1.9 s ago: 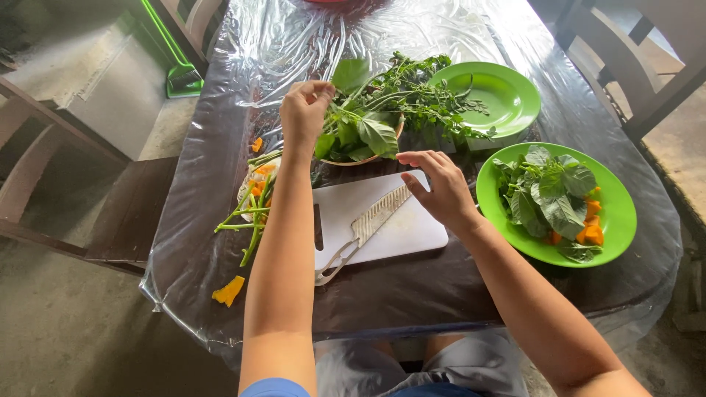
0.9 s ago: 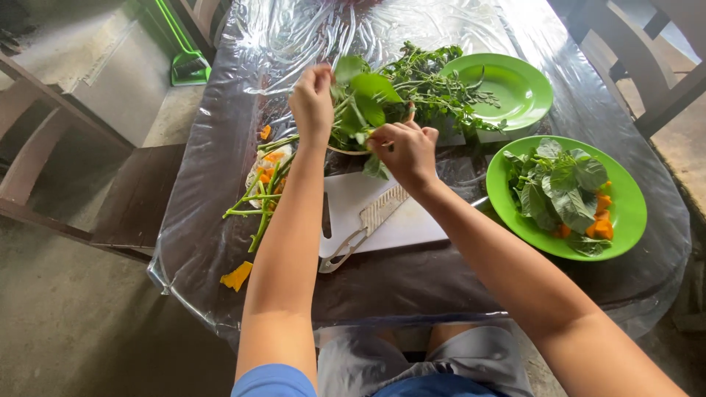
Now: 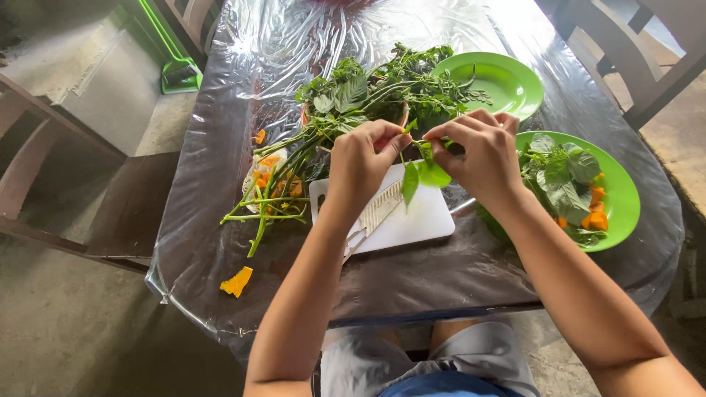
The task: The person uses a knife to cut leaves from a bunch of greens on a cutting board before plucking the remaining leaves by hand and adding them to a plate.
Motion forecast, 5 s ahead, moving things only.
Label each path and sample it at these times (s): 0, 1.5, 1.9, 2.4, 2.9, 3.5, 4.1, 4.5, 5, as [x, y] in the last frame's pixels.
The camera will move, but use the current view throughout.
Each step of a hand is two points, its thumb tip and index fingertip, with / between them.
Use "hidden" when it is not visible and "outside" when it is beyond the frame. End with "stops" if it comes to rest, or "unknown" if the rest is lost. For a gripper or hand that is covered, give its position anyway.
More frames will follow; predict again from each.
leafy green sprig: [420, 152] [495, 138] [521, 146] [492, 131] [520, 145] [474, 148] [277, 168] hidden hidden
leafy sprig with yellow flower: [336, 128] [336, 128] [336, 128] [336, 128] [336, 128] [336, 128] [336, 128] [353, 132] [367, 124]
left hand: [408, 137]/[400, 134] [480, 143]/[472, 142] [523, 153]/[512, 153] [479, 142]/[480, 135] [520, 156]/[515, 146] [465, 154]/[464, 141] [276, 171]/[274, 164] [318, 121]/[322, 124] [333, 105]/[329, 106]
right hand: [430, 144]/[428, 138] [504, 150]/[508, 139] [573, 127]/[561, 127] [539, 140]/[540, 129] [529, 147]/[522, 143] [535, 135]/[540, 115] [419, 158]/[413, 144] [430, 157]/[427, 142] [435, 147]/[430, 135]

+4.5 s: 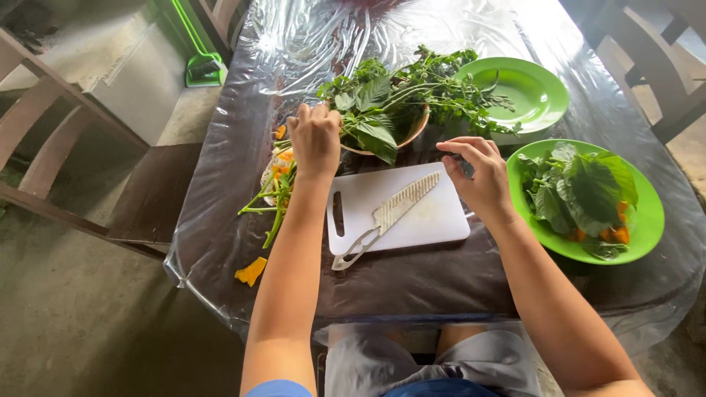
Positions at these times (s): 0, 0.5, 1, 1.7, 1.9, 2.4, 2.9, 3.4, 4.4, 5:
leafy sprig with yellow flower: [367, 132] [381, 124] [423, 146] [474, 149] [494, 150] [516, 152] [490, 154] [281, 203] hidden hidden
leafy green sprig: [365, 95] [365, 95] [365, 95] [365, 95] [365, 95] [365, 95] [365, 95] [365, 95] [368, 113] [427, 164]
left hand: [333, 120]/[337, 123] [349, 105]/[345, 106] [412, 140]/[404, 135] [447, 145]/[445, 143] [474, 153]/[471, 151] [499, 165]/[495, 163] [475, 161]/[473, 157] [282, 201]/[278, 200] [335, 114]/[335, 110] [405, 151]/[408, 143]
right hand: [443, 160]/[440, 145] [448, 150]/[444, 137] [435, 143]/[431, 136] [503, 141]/[493, 135] [480, 166]/[487, 150] [562, 136]/[557, 138] [635, 134]/[630, 123] [613, 157]/[615, 160] [451, 161]/[450, 150] [423, 140]/[425, 138]

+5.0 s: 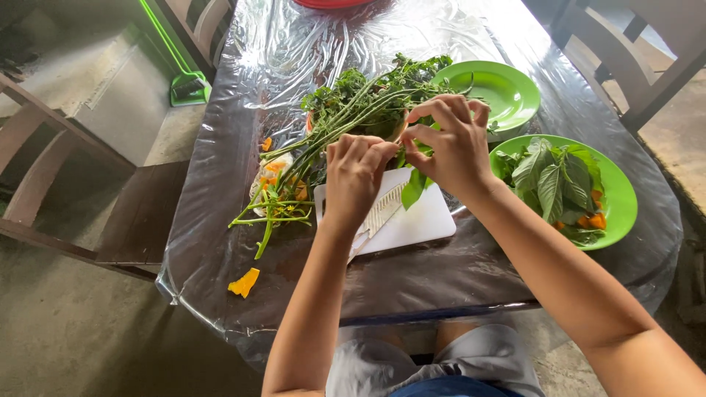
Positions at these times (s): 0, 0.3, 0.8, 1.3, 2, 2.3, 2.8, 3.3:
leafy green sprig: [413, 163] [456, 152] [476, 153] [478, 151] [470, 163] [468, 168] [509, 164] [476, 178]
left hand: [391, 152]/[393, 145] [422, 147]/[422, 141] [430, 151]/[430, 137] [451, 157]/[443, 153] [456, 164]/[437, 145] [457, 166]/[439, 145] [500, 178]/[475, 172] [465, 189]/[451, 181]
right hand: [407, 141]/[409, 139] [536, 72]/[521, 83] [507, 136]/[506, 126] [510, 123]/[508, 131] [486, 164]/[473, 156] [475, 170]/[476, 163] [521, 160]/[519, 152] [553, 192]/[561, 178]

